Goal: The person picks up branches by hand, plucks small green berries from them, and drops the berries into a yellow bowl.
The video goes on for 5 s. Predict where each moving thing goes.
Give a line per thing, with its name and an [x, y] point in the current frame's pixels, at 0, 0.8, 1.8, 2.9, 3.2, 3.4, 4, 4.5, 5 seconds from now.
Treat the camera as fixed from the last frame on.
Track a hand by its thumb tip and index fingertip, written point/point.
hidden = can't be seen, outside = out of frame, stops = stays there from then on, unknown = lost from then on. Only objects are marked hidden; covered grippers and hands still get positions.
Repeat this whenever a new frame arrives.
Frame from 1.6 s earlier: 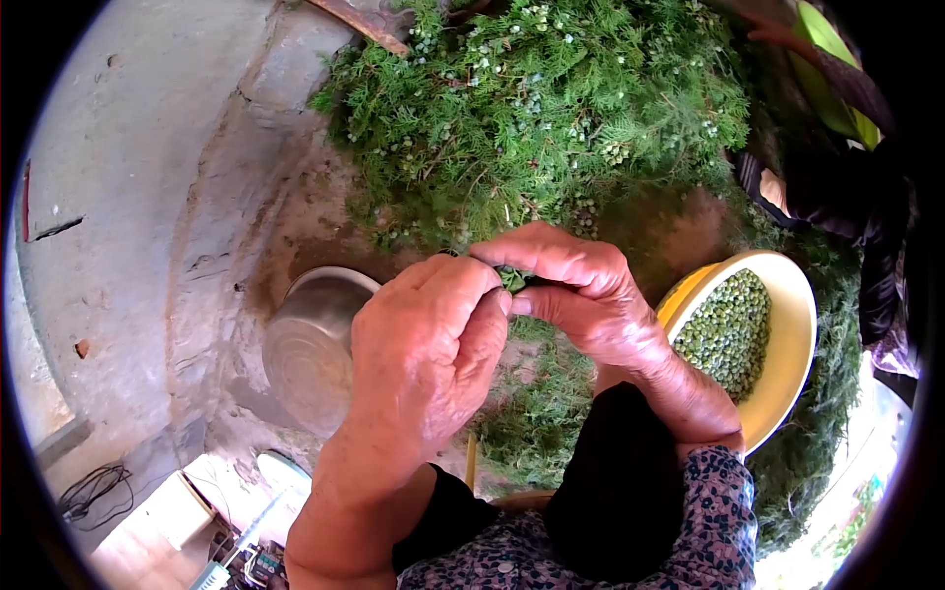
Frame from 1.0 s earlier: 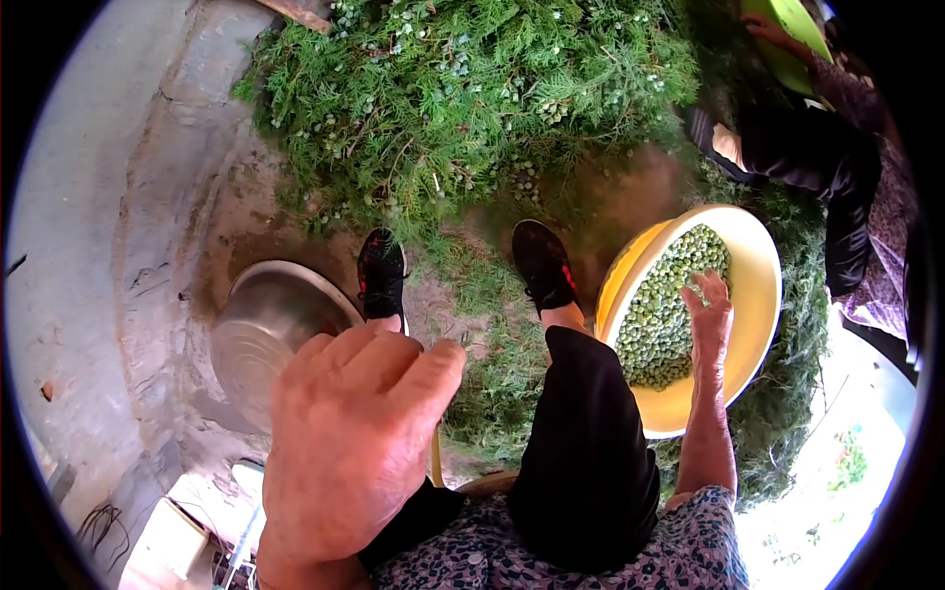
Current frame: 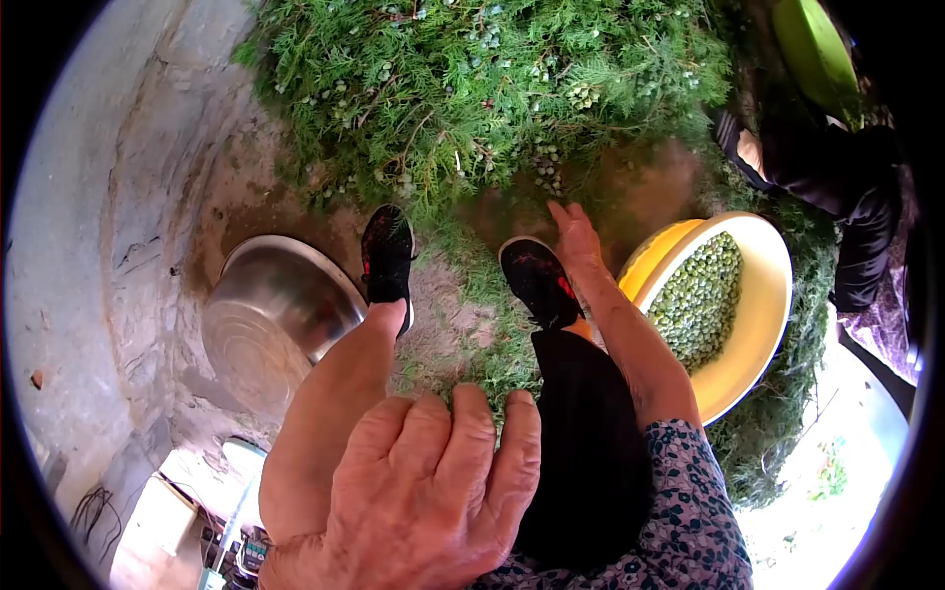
small bunch of green berries: hidden hidden hidden [558, 201] [543, 192] [546, 192] [539, 188] [558, 202] [539, 204]
left hand: [499, 436]/[524, 391] [527, 442]/[583, 398] [506, 453]/[528, 404] [516, 455]/[546, 407] [512, 450]/[546, 405] [505, 467]/[539, 414] [516, 453]/[545, 406] [515, 452]/[545, 404] [504, 433]/[531, 378]
right hand: [562, 230]/[548, 216] [564, 252]/[557, 243] [548, 210]/[558, 185] [562, 193]/[561, 181] [547, 198]/[540, 183] [546, 196]/[543, 181] [532, 198]/[539, 183] [556, 185]/[556, 179] [532, 195]/[535, 191]

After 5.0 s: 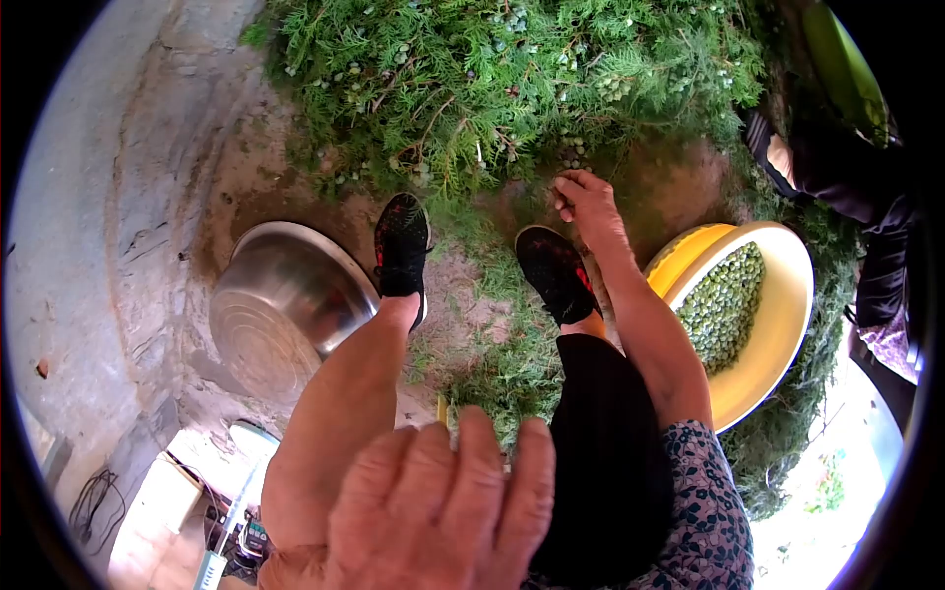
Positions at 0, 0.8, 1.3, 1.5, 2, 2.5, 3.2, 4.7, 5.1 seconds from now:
small bunch of green berries: [563, 199] [615, 196] [579, 204] [584, 209] [616, 228] [636, 450] hidden hidden hidden
left hand: [520, 472]/[556, 422] [472, 460]/[502, 405] [478, 471]/[500, 419] [454, 443]/[477, 390] [503, 459]/[513, 414] [601, 455]/[578, 461] [496, 512]/[517, 479] [484, 488]/[516, 434] [495, 482]/[527, 421]
right hand: [556, 189]/[559, 185] [619, 172]/[615, 168] [576, 207]/[576, 191] [582, 193]/[578, 189] [640, 220]/[621, 201] [680, 460]/[645, 430] [656, 245]/[656, 222] [540, 160]/[559, 119] [537, 164]/[547, 129]

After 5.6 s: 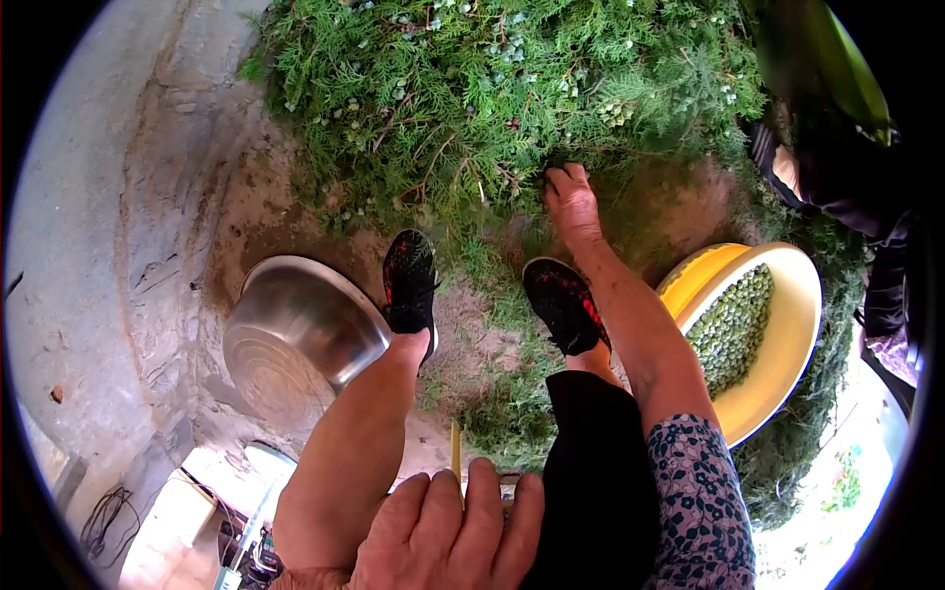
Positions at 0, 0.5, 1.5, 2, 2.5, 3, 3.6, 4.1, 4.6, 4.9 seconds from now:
handful of green berries and sprigs: [558, 174] [650, 199] [109, 543] hidden hidden hidden hidden hidden hidden hidden
left hand: [504, 524]/[530, 480] outside [129, 325]/[136, 274] unknown
right hand: [551, 192]/[550, 172] [621, 177]/[615, 166] unknown

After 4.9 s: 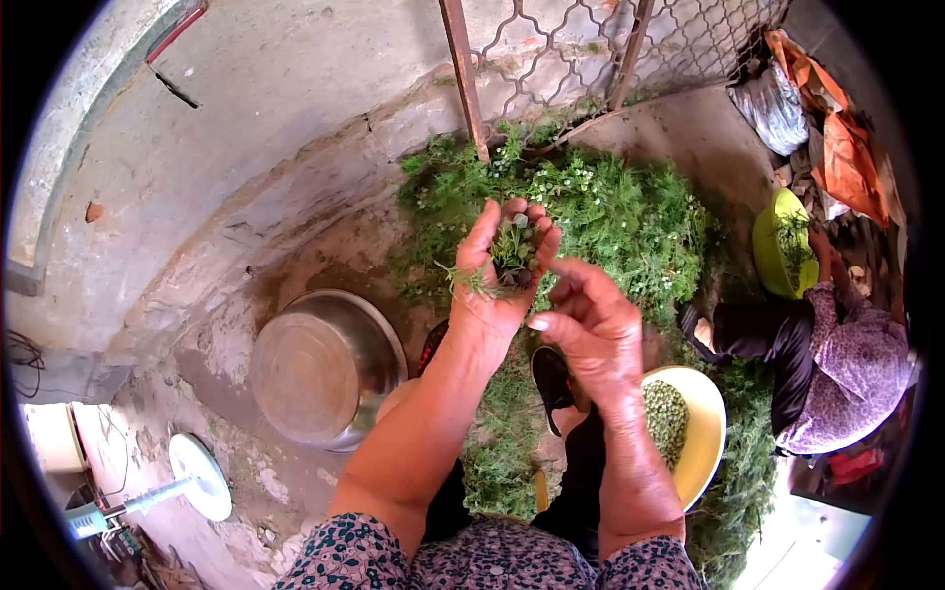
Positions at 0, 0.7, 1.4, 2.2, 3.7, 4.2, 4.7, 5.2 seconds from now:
handful of green berries and sprigs: [511, 251] [539, 260] [537, 263] [558, 275] [491, 254] [555, 302] [572, 307] [560, 305]
left hand: [487, 203]/[518, 206] [526, 227]/[553, 231] [518, 228]/[544, 232] [547, 240]/[560, 247] [471, 212]/[494, 211] [548, 258]/[564, 264] [569, 265]/[587, 269] [575, 277]/[581, 268]
right hand: [533, 318]/[550, 269] [539, 288]/[541, 250] [540, 277]/[538, 267] [591, 255]/[582, 259] [545, 383]/[543, 378] [571, 304]/[576, 276] [614, 281]/[606, 272] [649, 275]/[646, 274]

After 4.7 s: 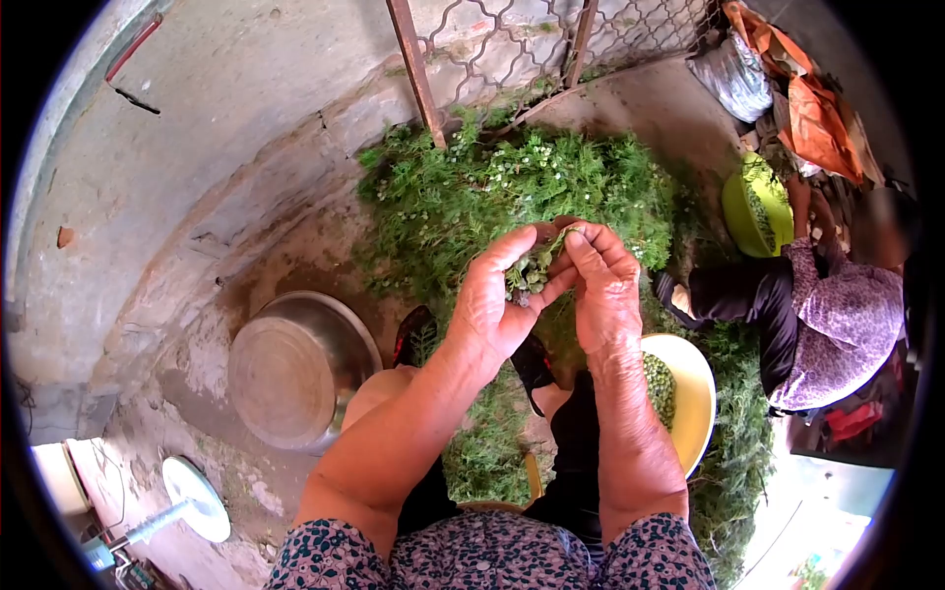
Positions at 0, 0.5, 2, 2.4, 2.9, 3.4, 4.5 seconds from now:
handful of green berries and sprigs: [530, 270] [517, 269] [518, 265] [524, 267] [508, 251] [509, 249] [518, 263]
left hand: [522, 226]/[542, 229] [530, 238]/[536, 230] [483, 212]/[538, 215] [487, 221]/[535, 217] [469, 206]/[519, 200] [469, 206]/[518, 196] [490, 216]/[535, 210]
right hand: [571, 238]/[562, 231] [607, 228]/[605, 227] [563, 255]/[559, 236] [555, 250]/[555, 233] [533, 271]/[539, 248] [589, 225]/[580, 213] [538, 250]/[531, 228]

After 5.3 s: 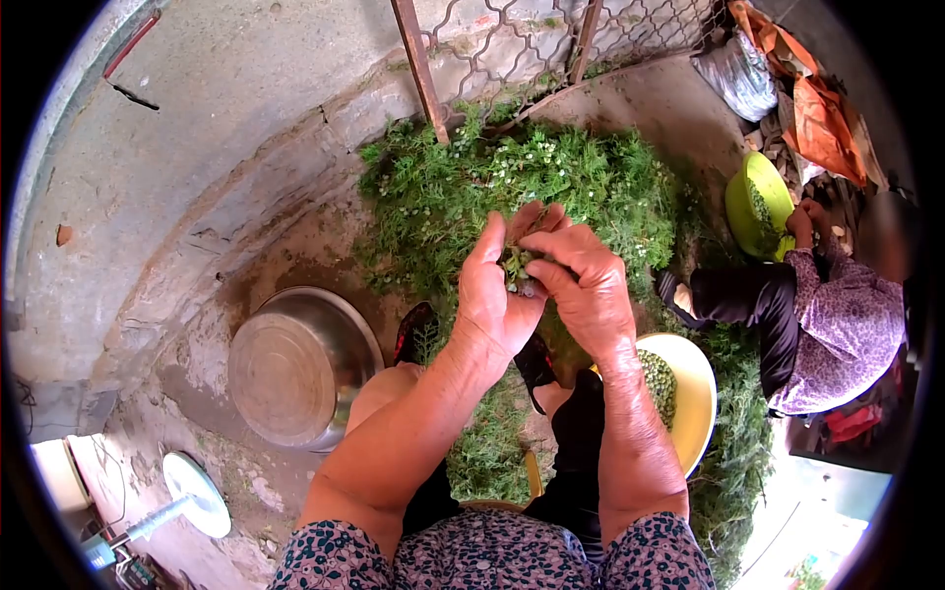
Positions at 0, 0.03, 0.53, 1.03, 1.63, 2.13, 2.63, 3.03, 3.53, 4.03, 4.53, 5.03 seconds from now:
handful of green berries and sprigs: [518, 268] [518, 268] [507, 253] [507, 259] [512, 263] [492, 319] [478, 483] [495, 530] [491, 526] [493, 519] [503, 519] [506, 515]
single green berry: hidden hidden hidden hidden hidden hidden hidden hidden hidden [505, 534] [540, 509] [538, 516]
left hand: [491, 213]/[536, 206] [490, 213]/[535, 206] [473, 207]/[518, 191] [476, 210]/[521, 197] [483, 214]/[529, 202] [474, 263]/[524, 258] [455, 453]/[505, 430] [479, 504]/[530, 493] [479, 495]/[523, 489] [484, 486]/[525, 483] [494, 498]/[526, 483] [524, 518]/[530, 509]
right hand: [537, 263]/[530, 239] [535, 263]/[528, 238] [543, 264]/[545, 248] [584, 242]/[579, 233] [559, 249]/[556, 236] [693, 362]/[691, 347] [708, 457]/[718, 441] [538, 541]/[544, 541] [503, 548]/[503, 546] [519, 529]/[512, 532] [539, 512]/[546, 510] [532, 523]/[541, 513]

